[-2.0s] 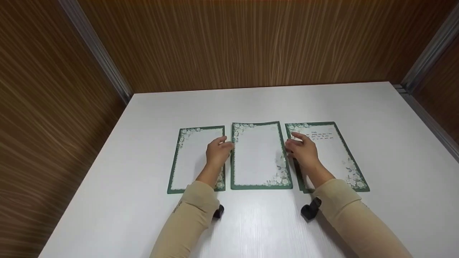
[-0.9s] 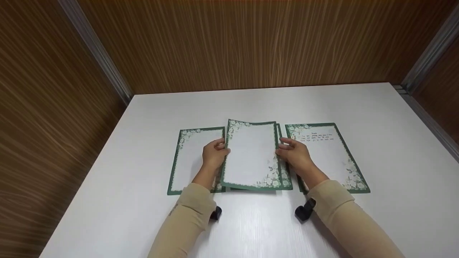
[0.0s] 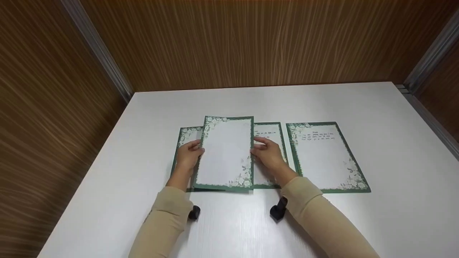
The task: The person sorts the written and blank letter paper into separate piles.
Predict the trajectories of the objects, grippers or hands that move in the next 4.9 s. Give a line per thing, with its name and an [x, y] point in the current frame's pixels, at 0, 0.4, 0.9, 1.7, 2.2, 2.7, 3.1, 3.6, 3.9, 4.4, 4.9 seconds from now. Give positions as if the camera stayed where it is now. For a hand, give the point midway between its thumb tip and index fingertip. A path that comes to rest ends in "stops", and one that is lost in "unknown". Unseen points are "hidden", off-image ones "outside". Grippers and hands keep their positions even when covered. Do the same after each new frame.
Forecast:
blank green-bordered letter paper: [226, 153] [214, 154] [205, 155] [201, 155] stops
left hand: [206, 143] [194, 145] [186, 145] [180, 147] [178, 149] [182, 145] [199, 143] [219, 142] [229, 142] [235, 143] [235, 143]
right hand: [256, 143] [243, 144] [235, 144] [231, 144] [230, 144] [236, 140] [252, 136] [269, 133] [278, 132] [292, 133] [292, 134]

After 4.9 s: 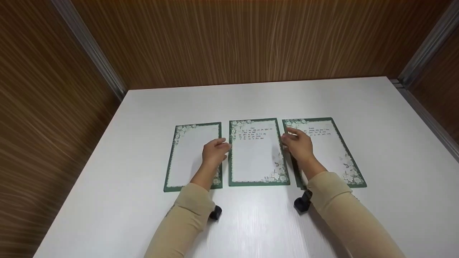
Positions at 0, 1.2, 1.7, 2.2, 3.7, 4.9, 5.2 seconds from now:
handwritten green-bordered letter paper: [256, 151] [258, 146] [275, 145] [298, 147] [318, 152] [323, 152] [323, 152]
left hand: [232, 140] [235, 142] [251, 141] [274, 143] [293, 147] [271, 139] [256, 137]
right hand: [289, 130] [287, 136] [304, 135] [326, 136] [349, 136] [339, 127] [329, 125]

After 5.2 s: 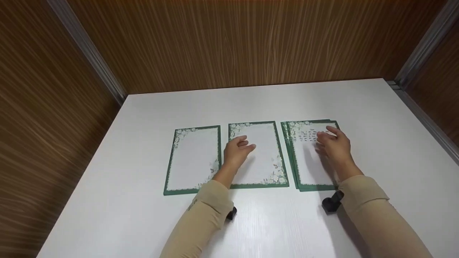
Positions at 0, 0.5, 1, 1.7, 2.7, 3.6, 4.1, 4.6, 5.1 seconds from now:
blank green-bordered letter paper: [255, 153] [255, 153] [255, 153] [255, 153] [243, 150] [211, 154] [200, 155] [197, 157] [196, 158]
left hand: [255, 139] [235, 138] [231, 139] [230, 139] [220, 144] [189, 148] [179, 149] [175, 150] [172, 152]
right hand: [327, 127] [301, 130] [290, 135] [287, 135] [271, 141] [239, 145] [229, 147] stops

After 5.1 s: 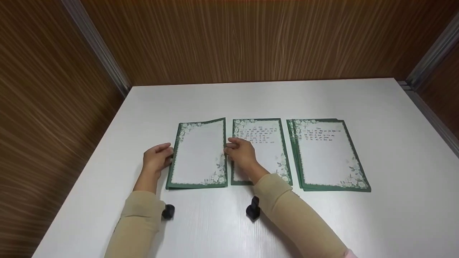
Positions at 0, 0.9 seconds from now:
left hand: [176, 146] [187, 143]
right hand: [231, 142] [245, 136]

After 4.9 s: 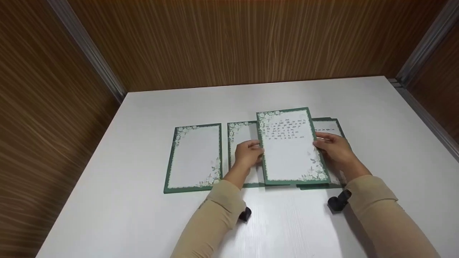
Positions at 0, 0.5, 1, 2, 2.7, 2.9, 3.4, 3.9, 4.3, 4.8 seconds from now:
handwritten green-bordered letter paper: [290, 145] [309, 147] [317, 148] stops
left hand: [266, 144] [285, 144] [293, 145] [292, 146] [263, 139] [253, 139] [234, 137] [229, 139] stops
right hand: [318, 136] [337, 137] [345, 137] [355, 135] [334, 130] [322, 131] [301, 132] [291, 133] [289, 133] [285, 135]

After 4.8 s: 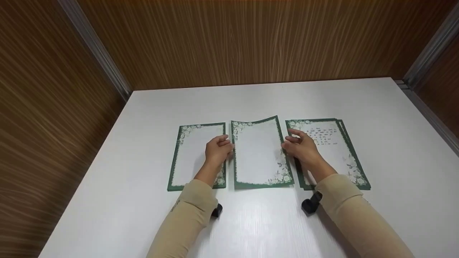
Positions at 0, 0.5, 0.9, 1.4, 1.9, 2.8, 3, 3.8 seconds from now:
blank green-bordered letter paper: [259, 153] [258, 152] [249, 151] [231, 151] [216, 151] [201, 152] stops
left hand: [235, 139] [235, 142] [227, 142] [211, 141] [196, 142] [181, 144] stops
right hand: [289, 135] [286, 139] [278, 141] [261, 141] [245, 143] [231, 143] stops

